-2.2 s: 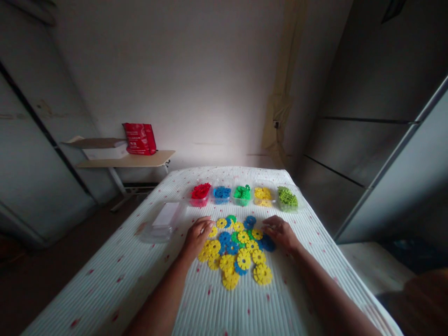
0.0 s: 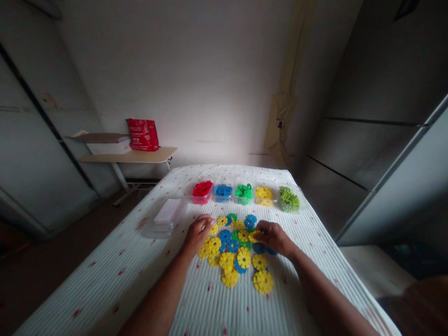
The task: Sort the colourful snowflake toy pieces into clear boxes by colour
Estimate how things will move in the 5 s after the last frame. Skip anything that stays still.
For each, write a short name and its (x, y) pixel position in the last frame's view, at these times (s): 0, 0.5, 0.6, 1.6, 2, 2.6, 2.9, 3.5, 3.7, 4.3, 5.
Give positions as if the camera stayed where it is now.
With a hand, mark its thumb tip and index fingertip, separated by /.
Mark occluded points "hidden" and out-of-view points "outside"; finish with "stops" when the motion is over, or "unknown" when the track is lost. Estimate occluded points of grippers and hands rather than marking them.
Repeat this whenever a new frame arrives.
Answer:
yellow snowflake piece: (255, 236) (266, 194) hidden hidden hidden hidden hidden hidden hidden hidden hidden
blue snowflake piece: hidden (269, 230) (269, 230) (269, 230) (269, 229) (271, 223) (254, 218) (248, 213) (233, 181) hidden hidden
right hand: (254, 235)/(260, 237) (266, 196)/(269, 193) (270, 191)/(272, 187) (273, 220)/(270, 222) (269, 232)/(266, 224) (270, 224)/(265, 220) (257, 219)/(251, 213) (250, 214)/(250, 213) (234, 186)/(234, 183) (269, 216)/(267, 220) (267, 218)/(266, 222)

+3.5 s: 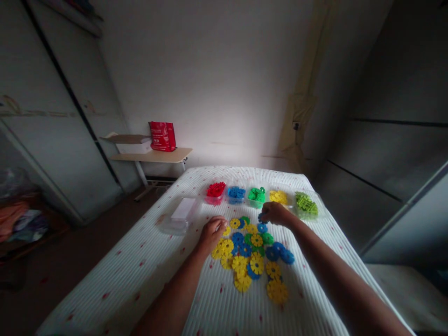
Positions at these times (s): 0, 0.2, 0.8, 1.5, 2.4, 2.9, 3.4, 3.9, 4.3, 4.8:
blue snowflake piece: (262, 217) (247, 184) hidden hidden hidden hidden hidden hidden hidden hidden
green snowflake piece: (245, 220) (245, 220) (245, 220) (245, 220) (249, 219) (252, 218) (268, 233) (270, 235) (256, 190) hidden
left hand: (225, 223)/(229, 225) (224, 223)/(228, 225) (225, 223)/(229, 226) (225, 226)/(229, 225) (249, 222)/(247, 217) (249, 218)/(255, 216) (264, 237)/(271, 238) (265, 236)/(272, 236) (259, 195)/(259, 189) (230, 206)/(233, 202)
right hand: (264, 219)/(264, 218) (248, 189)/(248, 185) (284, 222)/(281, 226) stops

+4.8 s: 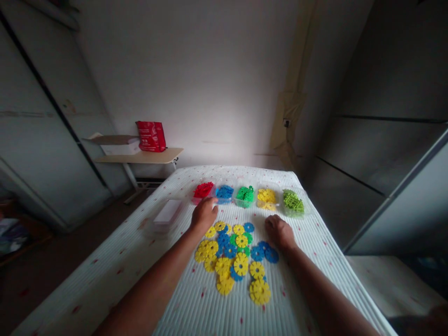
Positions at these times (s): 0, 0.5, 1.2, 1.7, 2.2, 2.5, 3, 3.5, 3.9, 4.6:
blue snowflake piece: (249, 228) (248, 227) (273, 251) (254, 240) hidden hidden hidden hidden hidden hidden
left hand: (215, 207)/(219, 202) (194, 230)/(200, 227) (195, 230)/(201, 229) (196, 230)/(202, 230) (195, 231)/(201, 230) (196, 231)/(202, 230) (200, 230)/(203, 226) (205, 235)/(205, 231) (210, 227)/(214, 221) (214, 230)/(211, 227)
right hand: (268, 222)/(266, 225) (250, 229)/(244, 222) (275, 255)/(269, 248) (252, 244)/(254, 240) (244, 203)/(243, 203) (267, 223)/(265, 226) stops

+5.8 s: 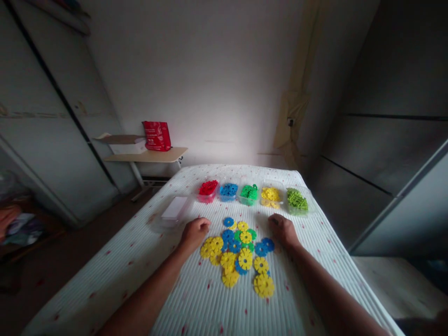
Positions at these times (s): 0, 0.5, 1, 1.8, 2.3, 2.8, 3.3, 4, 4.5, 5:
pile of mixed snowflake pieces: (239, 253) (239, 253) (242, 254) (240, 234) stops
yellow snowflake piece: hidden hidden hidden hidden (257, 239) (256, 237) (265, 239) (271, 199) hidden hidden
left hand: (207, 226)/(211, 225) (202, 228)/(207, 227) (230, 293)/(229, 237) (225, 233)/(222, 216) (207, 221)/(208, 214) stops
right hand: (272, 222)/(268, 223) (271, 223)/(267, 225) (266, 289)/(257, 235) (256, 233)/(255, 217) (259, 234)/(258, 224) (256, 246)/(253, 232) (263, 238)/(268, 235) (274, 203)/(275, 202) (266, 230)/(265, 233) (267, 228)/(265, 232)

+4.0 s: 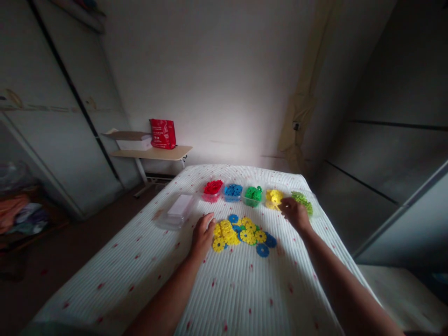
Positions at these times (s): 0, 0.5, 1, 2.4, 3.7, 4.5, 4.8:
yellow snowflake piece: (260, 236) (260, 236) (260, 236) (260, 235) (263, 214) hidden hidden
right hand: (279, 205)/(280, 204) (271, 231)/(269, 234) (271, 230)/(269, 234) (261, 239)/(260, 233) (262, 211)/(266, 212) (267, 218)/(265, 219) (262, 225)/(261, 222)

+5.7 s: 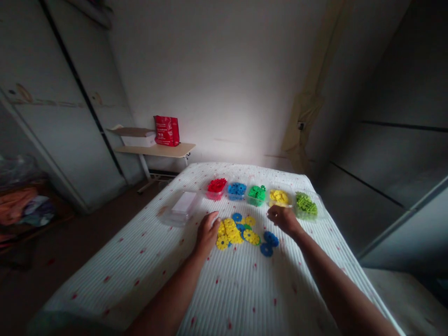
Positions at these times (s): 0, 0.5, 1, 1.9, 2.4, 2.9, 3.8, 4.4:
blue snowflake piece: (272, 239) (269, 239) (250, 193) hidden hidden hidden hidden hidden
yellow snowflake piece: hidden hidden (229, 224) (228, 226) (234, 217) (277, 196) hidden hidden
left hand: (217, 220)/(219, 213) (217, 220)/(219, 214) (217, 219)/(218, 213) (215, 219)/(218, 213) (215, 219)/(218, 213) (215, 219)/(218, 213) (233, 236)/(238, 226) (216, 230)/(224, 219)
right hand: (270, 216)/(268, 216) (271, 240)/(272, 237) (251, 195)/(250, 193) (230, 233)/(226, 223) (237, 216)/(234, 219) (283, 192)/(283, 187) (261, 225)/(255, 226) (254, 229)/(249, 233)

